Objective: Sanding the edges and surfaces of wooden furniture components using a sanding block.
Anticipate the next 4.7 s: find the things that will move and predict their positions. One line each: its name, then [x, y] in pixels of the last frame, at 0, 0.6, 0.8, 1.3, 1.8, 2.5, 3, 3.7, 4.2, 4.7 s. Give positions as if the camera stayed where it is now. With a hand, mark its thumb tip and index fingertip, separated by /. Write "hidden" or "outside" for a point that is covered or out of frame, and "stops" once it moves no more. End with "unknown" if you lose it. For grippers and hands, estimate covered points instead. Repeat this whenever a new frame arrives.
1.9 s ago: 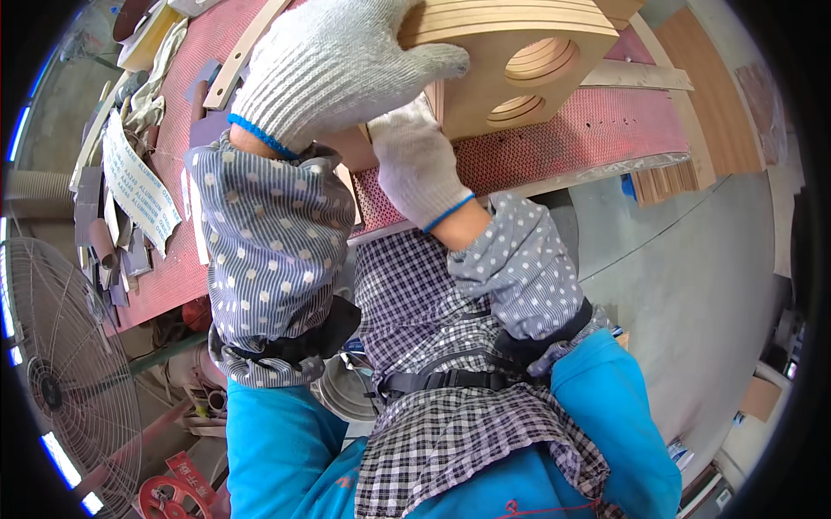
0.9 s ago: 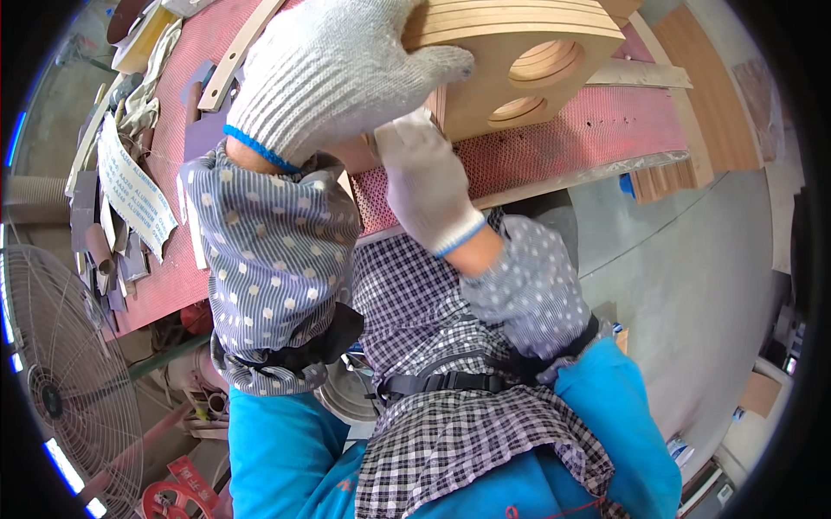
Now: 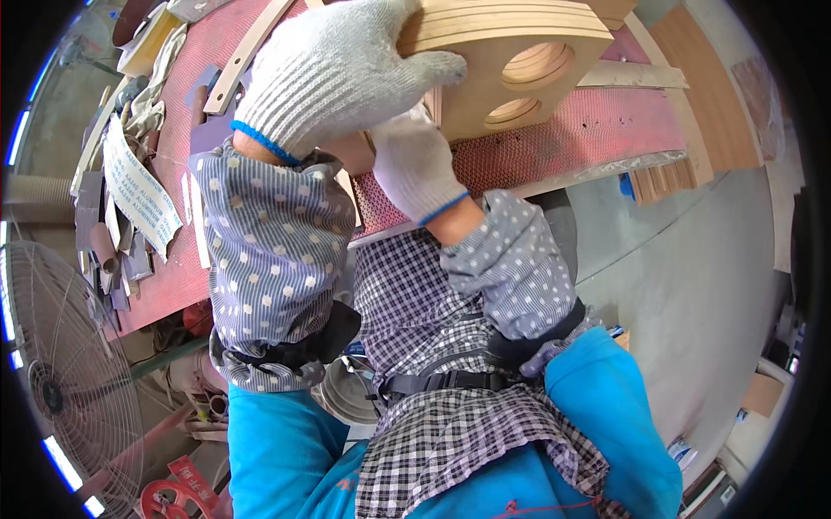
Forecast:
sanding block with brown sandpaper: [383, 142] [388, 142] [377, 144] [396, 147] [374, 135] [381, 133] [380, 133] [379, 133] [400, 156] [384, 135]
right hand: [393, 160]/[388, 144] [395, 182]/[387, 149] [393, 179]/[388, 155] [396, 185]/[389, 155] [390, 175]/[386, 154] [391, 174]/[390, 151] [389, 173]/[387, 152] [387, 173]/[388, 152] [393, 187]/[391, 161] [390, 177]/[383, 147]

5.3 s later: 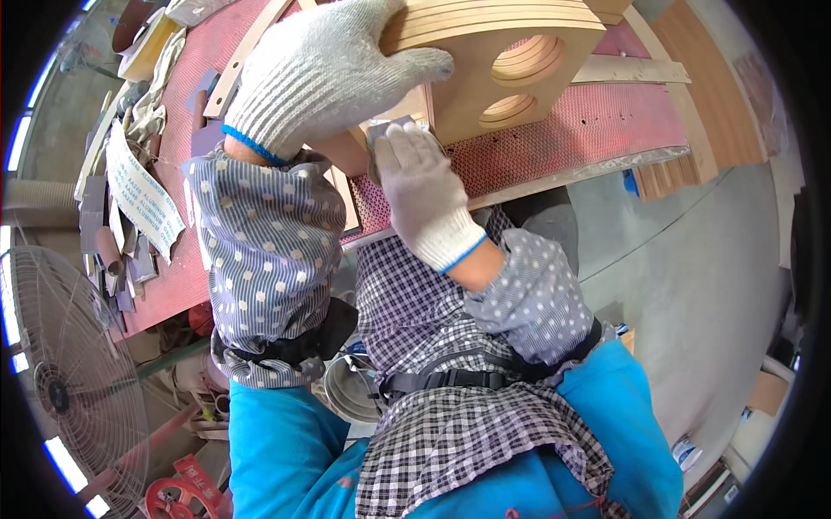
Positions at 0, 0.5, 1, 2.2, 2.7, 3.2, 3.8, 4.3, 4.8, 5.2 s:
stack of wooden panels with two round holes: [473, 62] [470, 59] [477, 67] [424, 104] [526, 46] [526, 46] [526, 46] [454, 46] [459, 88] [451, 97]
sanding block with brown sandpaper: [387, 138] [375, 132] hidden [514, 86] [480, 100] [475, 108] [474, 114] [496, 118] [522, 135] [499, 152]
left hand: [428, 63]/[388, 13] [432, 60]/[394, 10] [439, 62]/[396, 19] [443, 63]/[431, 41] [441, 73]/[419, 38] [430, 75]/[406, 52] [433, 78]/[406, 56] [442, 66]/[412, 17] [441, 69]/[397, 29] [456, 82]/[416, 42]
right hand: [384, 166]/[382, 132] [382, 159]/[381, 130] [385, 144]/[380, 128] [547, 76]/[511, 48] [571, 69]/[481, 55] [560, 94]/[484, 83] [580, 136]/[488, 93] [503, 134]/[499, 103] [518, 154]/[530, 120] [494, 159]/[501, 134]

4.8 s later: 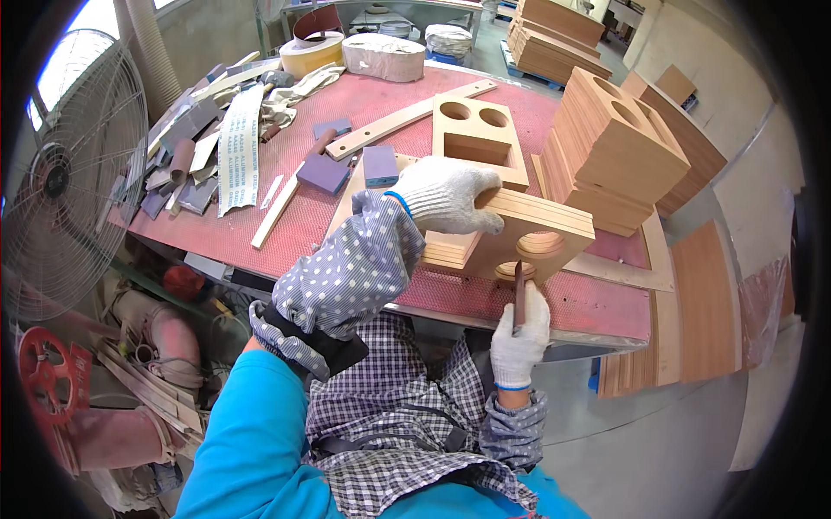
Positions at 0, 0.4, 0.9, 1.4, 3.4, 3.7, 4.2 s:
sanding block with brown sandpaper: [519, 295] [498, 303] [500, 300] [499, 298] hidden hidden hidden
left hand: [494, 225]/[483, 188] [498, 237]/[489, 202] [502, 236]/[491, 201] [499, 235]/[492, 199] [501, 232]/[495, 207] stops
right hand: [510, 306]/[530, 286] [492, 306]/[505, 290] [491, 302]/[507, 287] [493, 299]/[507, 281] [480, 246]/[461, 238] [447, 266]/[463, 245] [478, 266]/[470, 249]

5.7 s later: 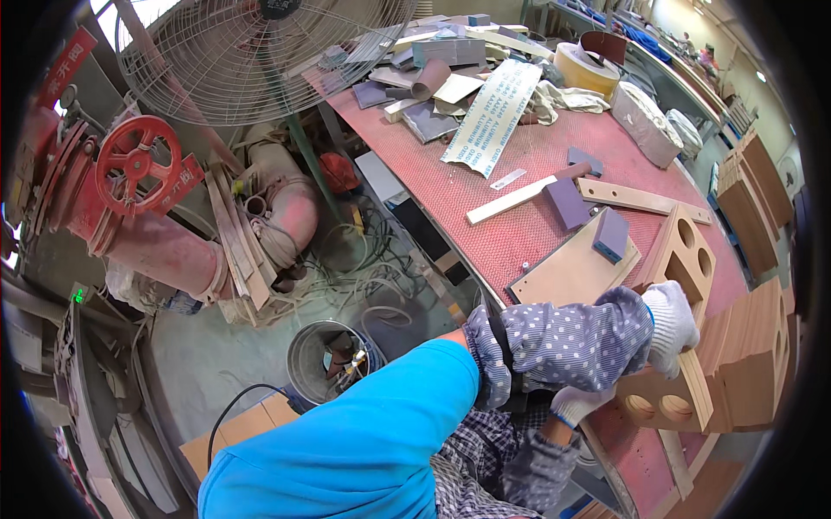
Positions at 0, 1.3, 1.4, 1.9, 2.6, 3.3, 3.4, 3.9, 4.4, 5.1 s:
stack of wooden panels with two round holes: [660, 383] [657, 381] [656, 382] [659, 380] [657, 367] stops
sanding block with brown sandpaper: hidden hidden hidden hidden [605, 346] [600, 328] [609, 335] [590, 346] [603, 333] [606, 334]
left hand: [661, 369]/[667, 345] [661, 368]/[668, 343] [662, 369]/[670, 342] [667, 370]/[673, 345] [665, 363]/[680, 326] [657, 352]/[674, 308] stops
right hand: [605, 362]/[613, 350] [593, 360]/[608, 353] [603, 363]/[609, 354] [606, 363]/[613, 354] [606, 333]/[615, 323] [600, 332]/[608, 320] [602, 326]/[610, 314] [591, 337]/[608, 323] [598, 327]/[599, 322] [602, 328]/[607, 320]

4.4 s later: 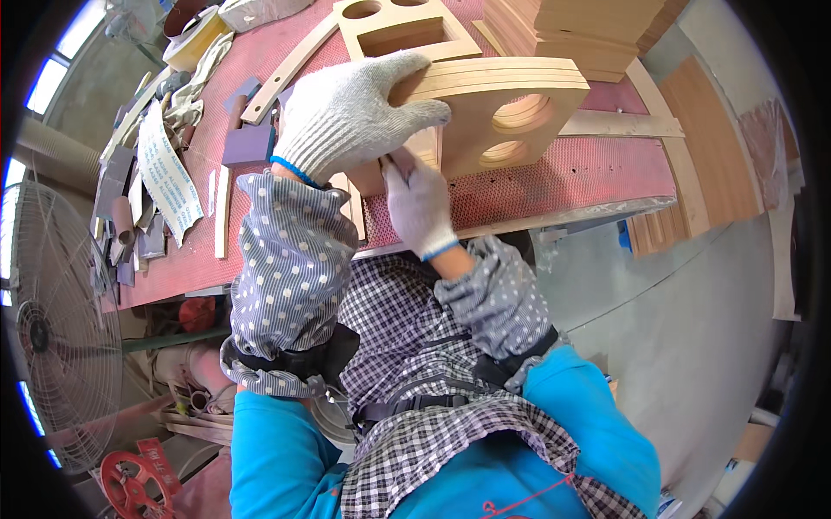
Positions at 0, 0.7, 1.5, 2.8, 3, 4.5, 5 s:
stack of wooden panels with two round holes: [465, 117] [466, 115] [470, 119] [460, 115] [466, 128] [451, 127] [457, 128]
sanding block with brown sandpaper: [401, 163] [401, 161] hidden hidden hidden [492, 196] [587, 148]
left hand: [440, 117]/[406, 66] [441, 116]/[408, 62] [443, 116]/[409, 64] [448, 113]/[423, 67] [455, 116]/[435, 80] [439, 113]/[416, 78] [433, 132]/[408, 84]
right hand: [387, 169]/[388, 161] [389, 165]/[388, 153] [396, 182]/[390, 159] [409, 180]/[400, 162] [419, 192]/[407, 168] [490, 211]/[502, 190] [592, 153]/[592, 147]

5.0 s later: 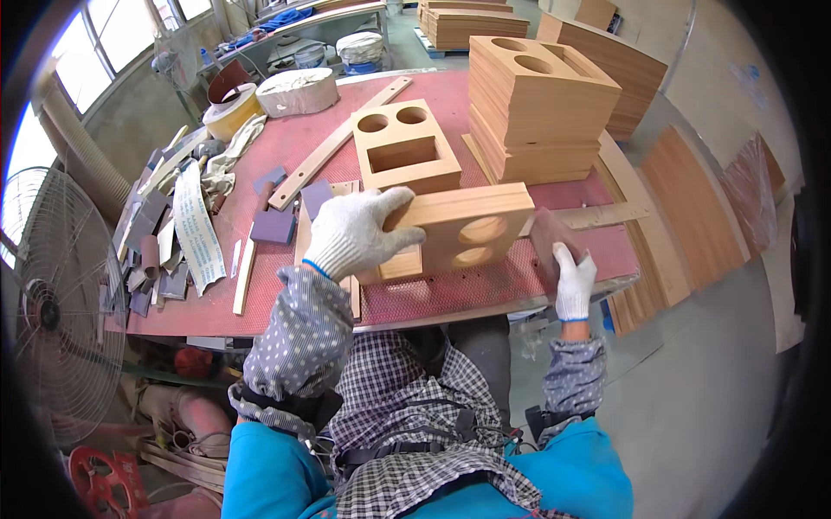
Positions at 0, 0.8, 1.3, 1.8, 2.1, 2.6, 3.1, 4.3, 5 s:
stack of wooden panels with two round holes: [435, 234] [449, 243] [464, 237] [465, 238] [475, 233] [454, 224] [454, 242] [440, 254] [445, 256]
left hand: [416, 237]/[400, 197] [440, 249]/[420, 215] [451, 247]/[428, 216] [456, 240]/[433, 213] [464, 230]/[446, 208] [264, 202]/[239, 190] [176, 227]/[173, 220] [183, 227]/[170, 226] [169, 223]/[172, 230]
right hand: [557, 245]/[559, 239] [475, 189]/[475, 167] [496, 174]/[497, 152] [574, 144]/[563, 132] [477, 181]/[480, 175] [486, 174]/[488, 171] [497, 189]/[499, 192] [478, 193]/[483, 200] [503, 202]/[505, 204]

